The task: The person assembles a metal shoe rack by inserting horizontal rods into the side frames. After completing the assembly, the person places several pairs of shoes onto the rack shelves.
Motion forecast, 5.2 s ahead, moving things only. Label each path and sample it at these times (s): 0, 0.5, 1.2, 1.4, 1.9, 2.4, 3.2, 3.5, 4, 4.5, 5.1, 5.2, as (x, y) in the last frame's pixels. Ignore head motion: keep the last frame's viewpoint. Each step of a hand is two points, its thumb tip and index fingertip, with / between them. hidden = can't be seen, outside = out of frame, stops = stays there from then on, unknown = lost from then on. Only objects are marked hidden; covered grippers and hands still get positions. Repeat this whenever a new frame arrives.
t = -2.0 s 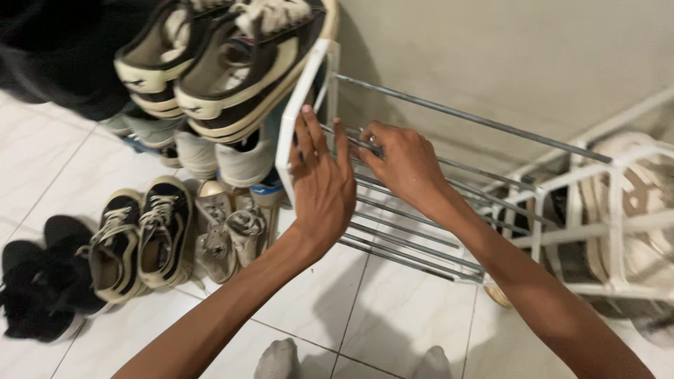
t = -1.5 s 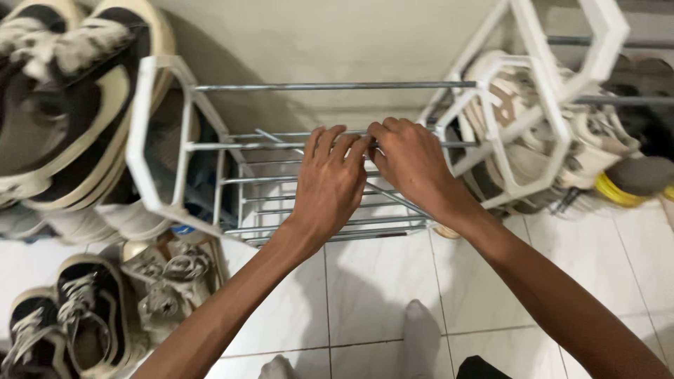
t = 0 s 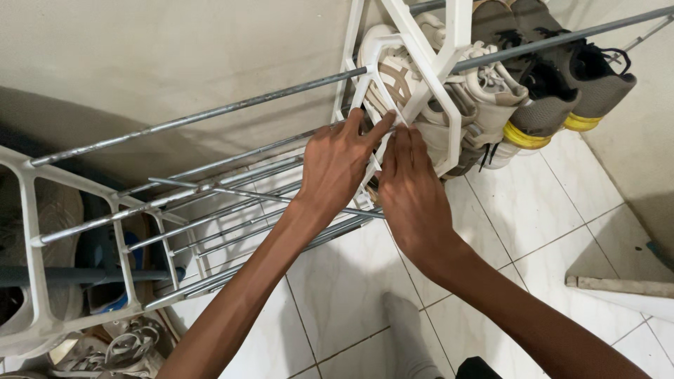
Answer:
left hand: (365, 145)/(390, 113) (365, 141)/(391, 114) (371, 139)/(363, 138) (374, 138)/(365, 138) (375, 140)/(367, 142) (378, 143)/(369, 150) (328, 151)/(330, 133) (316, 154)/(309, 147) (307, 155)/(303, 152) (204, 191)/(197, 179) (195, 195)/(192, 186) (192, 195)/(191, 183)
right hand: (392, 175)/(399, 137) (382, 174)/(397, 140) (375, 153)/(397, 115) (380, 159)/(398, 124) (396, 159)/(400, 131) (401, 161)/(398, 143) (354, 169)/(360, 138) (351, 165)/(368, 138) (310, 175)/(319, 146) (235, 182)/(232, 170) (217, 186)/(226, 178) (215, 189)/(223, 179)

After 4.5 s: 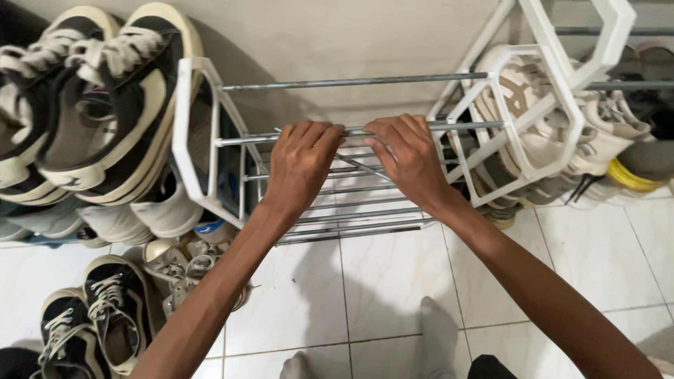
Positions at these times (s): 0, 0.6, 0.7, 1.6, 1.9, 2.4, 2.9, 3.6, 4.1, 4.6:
gray metal rod: (361, 133) (353, 136) stops
gray metal rod: (366, 168) (366, 168) (366, 168) (366, 168) (363, 170) (362, 192) (378, 201) (358, 210) (356, 218) (345, 213)
shoe rack with white side frames: (353, 163) (353, 163) (353, 163) (353, 163) (353, 163) (353, 163) (353, 163) (353, 163) (350, 175) (340, 174)
left hand: (340, 144)/(339, 131) (331, 145)/(331, 137) (329, 145)/(332, 134) (338, 184)/(352, 165) (325, 186)/(344, 161) (322, 201)/(336, 182) (295, 220)/(302, 196) (258, 250)/(256, 235) (228, 241)/(177, 216) (219, 241)/(167, 213)
right hand: (366, 142)/(368, 131) (355, 141)/(359, 137) (353, 143)/(358, 136) (365, 181)/(371, 168) (374, 176)/(366, 164) (368, 200)/(366, 189) (329, 207)/(336, 198) (294, 216)/(300, 208) (283, 224)/(289, 214) (228, 222)/(229, 208)

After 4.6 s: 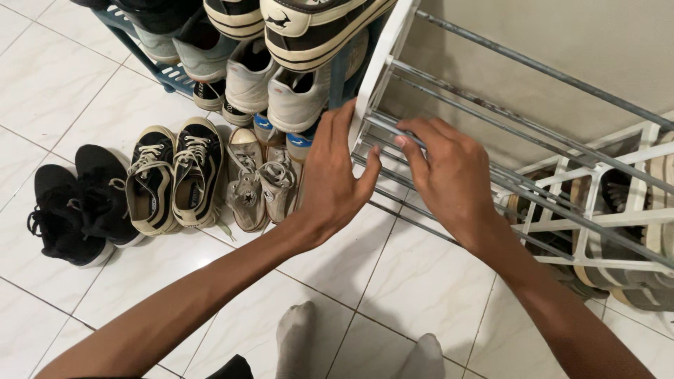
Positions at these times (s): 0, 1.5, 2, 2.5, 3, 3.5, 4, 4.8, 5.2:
gray metal rod: (511, 186) (502, 178) (506, 182) (510, 183) (514, 179) (517, 186) (516, 204) (540, 219) (540, 211)
shoe rack with white side frames: (498, 154) (497, 153) (496, 155) (498, 154) (495, 153) (495, 153) (495, 153) (503, 169) (499, 163)
left hand: (372, 151)/(353, 100) (360, 146)/(353, 97) (366, 160)/(357, 98) (364, 155)/(352, 96) (384, 170)/(397, 118) (487, 197)/(527, 162) (614, 266)/(663, 242) outside (670, 272)/outside
right hand: (397, 137)/(402, 126) (382, 128)/(382, 117) (378, 127)/(384, 120) (374, 122)/(378, 120) (410, 138)/(417, 131) (520, 199)/(532, 189) (670, 286)/outside outside outside

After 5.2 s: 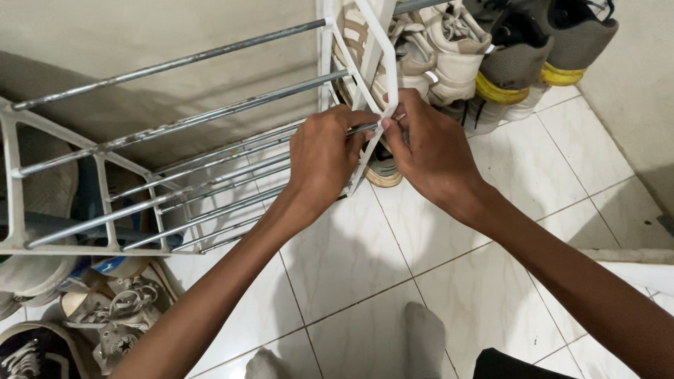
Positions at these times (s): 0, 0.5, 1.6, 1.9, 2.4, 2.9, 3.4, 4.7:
gray metal rod: (211, 186) (202, 184) (193, 180) (189, 186) (189, 190) (192, 196) (200, 186) (154, 201)
shoe rack with white side frames: (209, 153) (205, 152) (207, 149) (204, 152) (204, 149) (206, 153) (215, 146) (235, 161)
left hand: (366, 136)/(376, 120) (362, 134)/(372, 122) (360, 142)/(349, 139) (356, 142)/(342, 140) (330, 150)/(307, 152) (332, 151)/(308, 158) (334, 145)/(323, 140) (241, 198)/(252, 167)
right hand: (384, 121)/(393, 101) (381, 123)/(390, 109) (374, 146)/(385, 127) (362, 151)/(384, 135) (372, 139)/(387, 129) (360, 151)/(382, 134) (355, 158)/(387, 141) (314, 205)/(313, 174)

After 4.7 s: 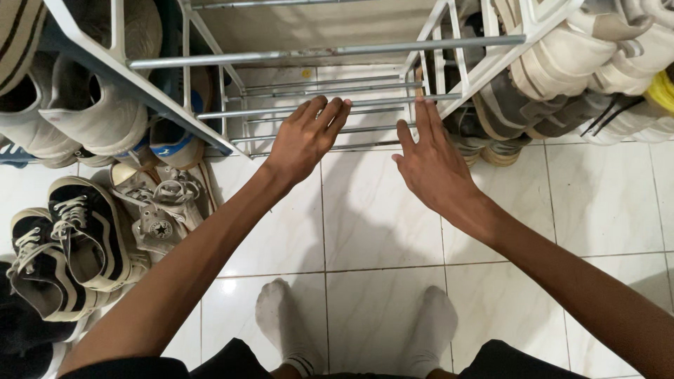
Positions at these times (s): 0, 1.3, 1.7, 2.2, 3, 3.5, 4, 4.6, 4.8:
beige canvas high-top sneaker: (145, 208) (145, 208) (145, 208) (145, 208) (145, 208) (145, 208) (133, 202) (138, 200) (144, 206)
beige canvas high-top sneaker: (187, 198) (187, 198) (187, 198) (187, 198) (187, 198) (187, 198) (163, 187) (170, 185) (180, 186)
left hand: (322, 129)/(346, 98) (257, 201)/(260, 173) (253, 206)/(252, 200) (261, 198)/(264, 183) (213, 208)/(205, 202) (164, 245)/(124, 242) (169, 236)/(140, 234) (179, 234)/(155, 231) (185, 235)/(168, 236)
right hand: (395, 157)/(404, 123) (331, 175)/(328, 157) (309, 176)/(317, 169) (336, 159)/(325, 151) (275, 182)/(278, 177) (191, 224)/(167, 189) (178, 225)/(173, 187) (190, 217)/(178, 182) (202, 212)/(192, 184)

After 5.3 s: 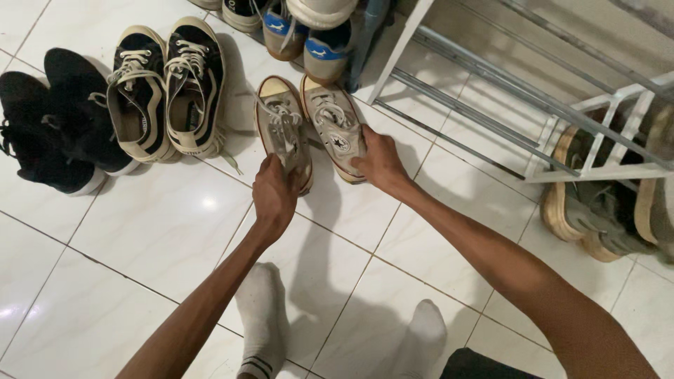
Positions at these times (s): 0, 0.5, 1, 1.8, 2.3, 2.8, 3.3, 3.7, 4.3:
beige canvas high-top sneaker: (283, 135) (350, 170) (434, 154) (457, 119) (447, 111) (442, 114) (457, 92) (458, 63) (451, 58)
beige canvas high-top sneaker: (336, 128) (407, 167) (473, 177) (496, 149) (478, 144) (473, 147) (488, 114) (483, 86) (476, 83)
left hand: (296, 172)/(283, 168) (345, 197)/(337, 175) (406, 193)/(413, 172) (420, 147)/(427, 126) (421, 160)/(420, 142) (417, 166)/(408, 144) (424, 140)/(419, 131) (421, 122)/(424, 96) (423, 113)/(420, 98)
right hand: (352, 161)/(357, 135) (426, 195)/(426, 167) (482, 207)/(491, 181) (489, 184)/(504, 161) (458, 193)/(468, 178) (450, 194)/(467, 179) (462, 155)/(478, 144) (456, 132)/(471, 119) (453, 128)/(477, 112)

